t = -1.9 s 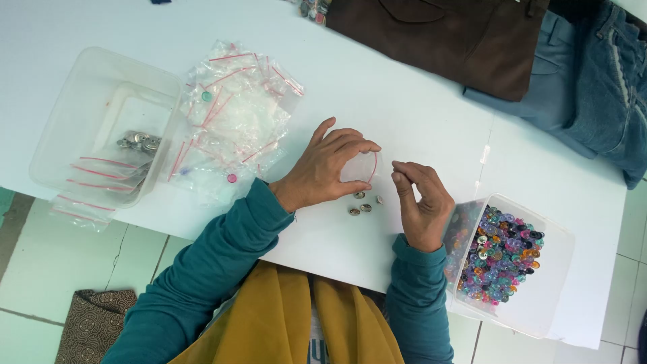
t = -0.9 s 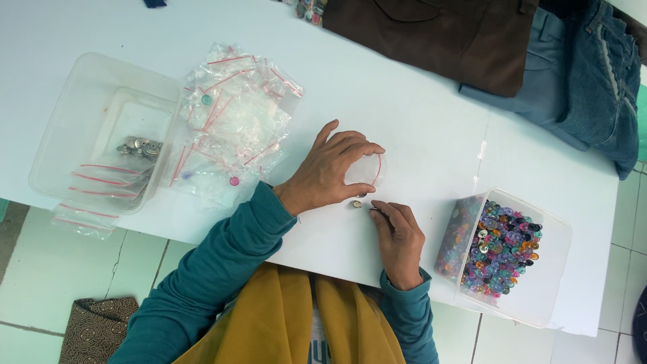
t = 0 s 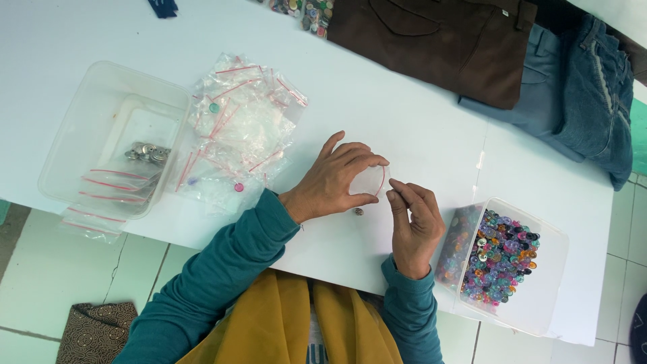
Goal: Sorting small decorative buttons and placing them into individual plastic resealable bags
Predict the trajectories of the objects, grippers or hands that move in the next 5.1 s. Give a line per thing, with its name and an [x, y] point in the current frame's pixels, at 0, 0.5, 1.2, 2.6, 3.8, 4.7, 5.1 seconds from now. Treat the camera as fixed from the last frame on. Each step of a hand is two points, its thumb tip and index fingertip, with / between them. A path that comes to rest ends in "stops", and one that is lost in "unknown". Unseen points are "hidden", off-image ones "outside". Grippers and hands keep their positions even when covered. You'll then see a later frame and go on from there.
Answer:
small clear zip bag with red seal: [370, 181] [369, 179] [368, 176] [367, 173] [377, 153] [387, 155] [385, 154]
left hand: [380, 201]/[384, 163] [379, 199]/[384, 160] [378, 197]/[382, 159] [369, 196]/[373, 145] [365, 166]/[361, 161] [367, 179]/[373, 152] [375, 172]/[378, 159]
right hand: [394, 190]/[396, 179] [402, 186]/[403, 175] [344, 236]/[340, 228] [381, 180]/[380, 177] [372, 166]/[374, 163] [373, 172]/[376, 159] [381, 168]/[388, 148]

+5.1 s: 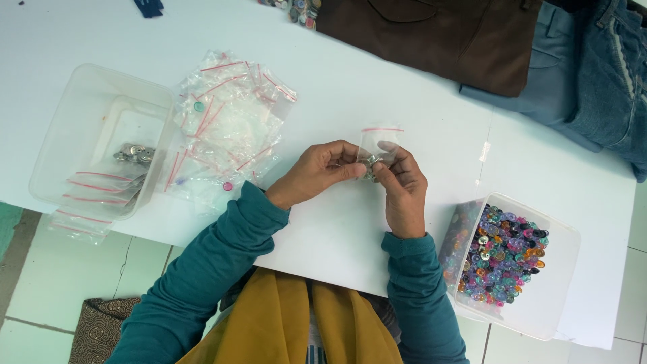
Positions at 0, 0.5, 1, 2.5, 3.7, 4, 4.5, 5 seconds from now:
small clear zip bag with red seal: [377, 152] [376, 158] [378, 158] [378, 153] [364, 140] [366, 142] [368, 146] [375, 145]
left hand: [366, 171]/[370, 157] [358, 158]/[360, 158] [358, 162]/[356, 162] [362, 164]/[360, 162] [361, 165]/[362, 146] [367, 178]/[370, 149] [366, 177]/[369, 152] [361, 174]/[365, 148]
right hand: [374, 166]/[381, 145] [368, 165]/[370, 163] [363, 166]/[365, 172] [375, 161]/[375, 167] [375, 162]/[377, 151] [373, 163]/[374, 164] [381, 160]/[376, 159] [372, 164]/[371, 162]

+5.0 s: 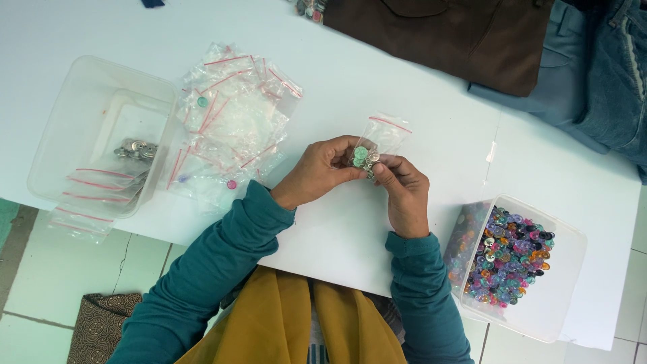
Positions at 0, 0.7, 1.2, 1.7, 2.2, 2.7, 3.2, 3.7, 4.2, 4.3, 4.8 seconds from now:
small clear zip bag with red seal: [379, 146] [383, 159] [381, 161] [384, 158] [375, 161] [379, 157] [379, 158] [381, 167] [377, 167] [373, 165] [374, 171]
left hand: [365, 175]/[369, 148] [367, 161]/[368, 154] [365, 165]/[361, 165] [362, 157]/[362, 154] [360, 168]/[356, 167] [366, 171]/[357, 172] [364, 167]/[356, 172] [365, 172]/[361, 173] [370, 178]/[366, 172] [366, 174]/[363, 174] [368, 180]/[364, 178]
right hand: [376, 164]/[375, 162] [374, 166]/[377, 168] [381, 162]/[376, 168] [372, 161]/[375, 161] [365, 170]/[368, 174] [382, 163]/[382, 168] [371, 167]/[373, 166] [364, 171]/[367, 167] [378, 163]/[376, 168] [374, 164]/[373, 167] [385, 163]/[387, 168]

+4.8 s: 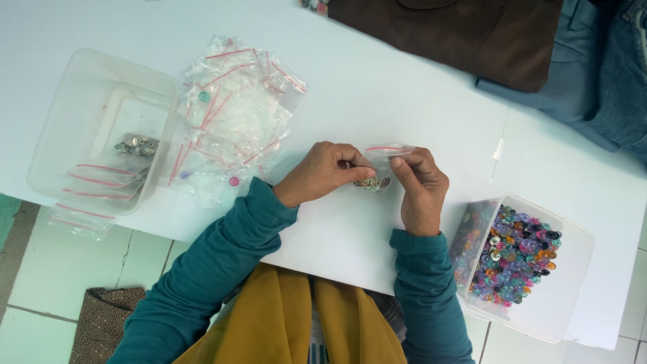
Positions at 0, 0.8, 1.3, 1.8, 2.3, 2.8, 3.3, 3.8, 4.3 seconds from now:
small clear zip bag with red seal: [381, 166] [386, 171] [381, 163] [376, 165] [373, 164] [375, 169] stops
left hand: [375, 175]/[371, 173] [377, 185]/[369, 182] [373, 174]/[367, 174] [373, 165]/[369, 167] [369, 160]/[363, 163] [370, 165]/[367, 164] [366, 158]/[361, 158] [367, 158]/[362, 160] [373, 164]/[370, 164]
right hand: [393, 158]/[394, 163] [369, 168]/[373, 167] [386, 159]/[390, 162] [373, 161]/[378, 165] [356, 174]/[363, 174] [345, 180]/[348, 177] [355, 177]/[362, 180] [384, 161]/[383, 166] [385, 163]/[384, 165]

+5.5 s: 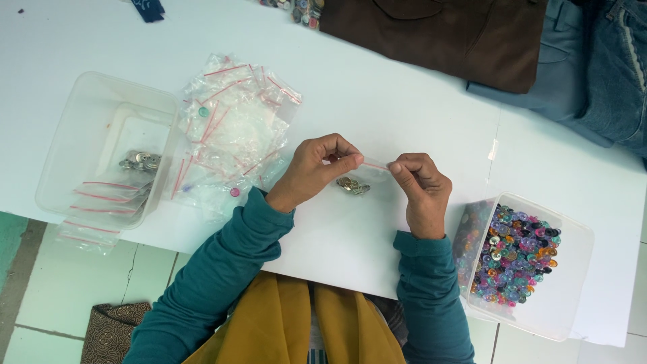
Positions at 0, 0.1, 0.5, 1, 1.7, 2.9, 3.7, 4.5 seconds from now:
small clear zip bag with red seal: [362, 177] [362, 175] [368, 177] [372, 175] [372, 169] [360, 168] [373, 163] [370, 172]
left hand: [359, 161]/[359, 160] [359, 159]/[358, 159] [364, 165]/[365, 166] [366, 163]/[366, 163] [364, 171]/[361, 166] [359, 161]/[354, 162] [367, 169]/[362, 170] [373, 182]/[368, 180]
right hand: [394, 163]/[391, 167] [394, 164]/[391, 166] [355, 176]/[360, 175] [340, 177]/[347, 173] [331, 179]/[334, 177] [354, 179]/[358, 185] [375, 169]/[374, 173] [378, 167]/[374, 170]

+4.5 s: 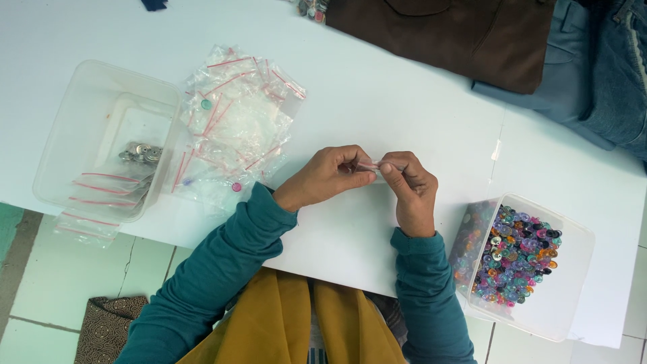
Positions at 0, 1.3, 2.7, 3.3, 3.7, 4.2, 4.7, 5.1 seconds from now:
small clear zip bag with red seal: [373, 169] [244, 188] hidden hidden hidden hidden hidden hidden
left hand: [376, 178]/[371, 177] [87, 218]/[104, 182] [126, 221]/[100, 184] [432, 309]/[441, 302] [473, 292]/[453, 291] [479, 265]/[472, 268] [478, 239]/[499, 224] [491, 284]/[519, 259]
right hand: [382, 163]/[377, 167] [263, 169]/[257, 168] [156, 176]/[147, 158] [472, 340]/[458, 322] [530, 323]/[504, 306] [535, 286]/[513, 264] [506, 271]/[521, 231] [525, 297]/[527, 258]

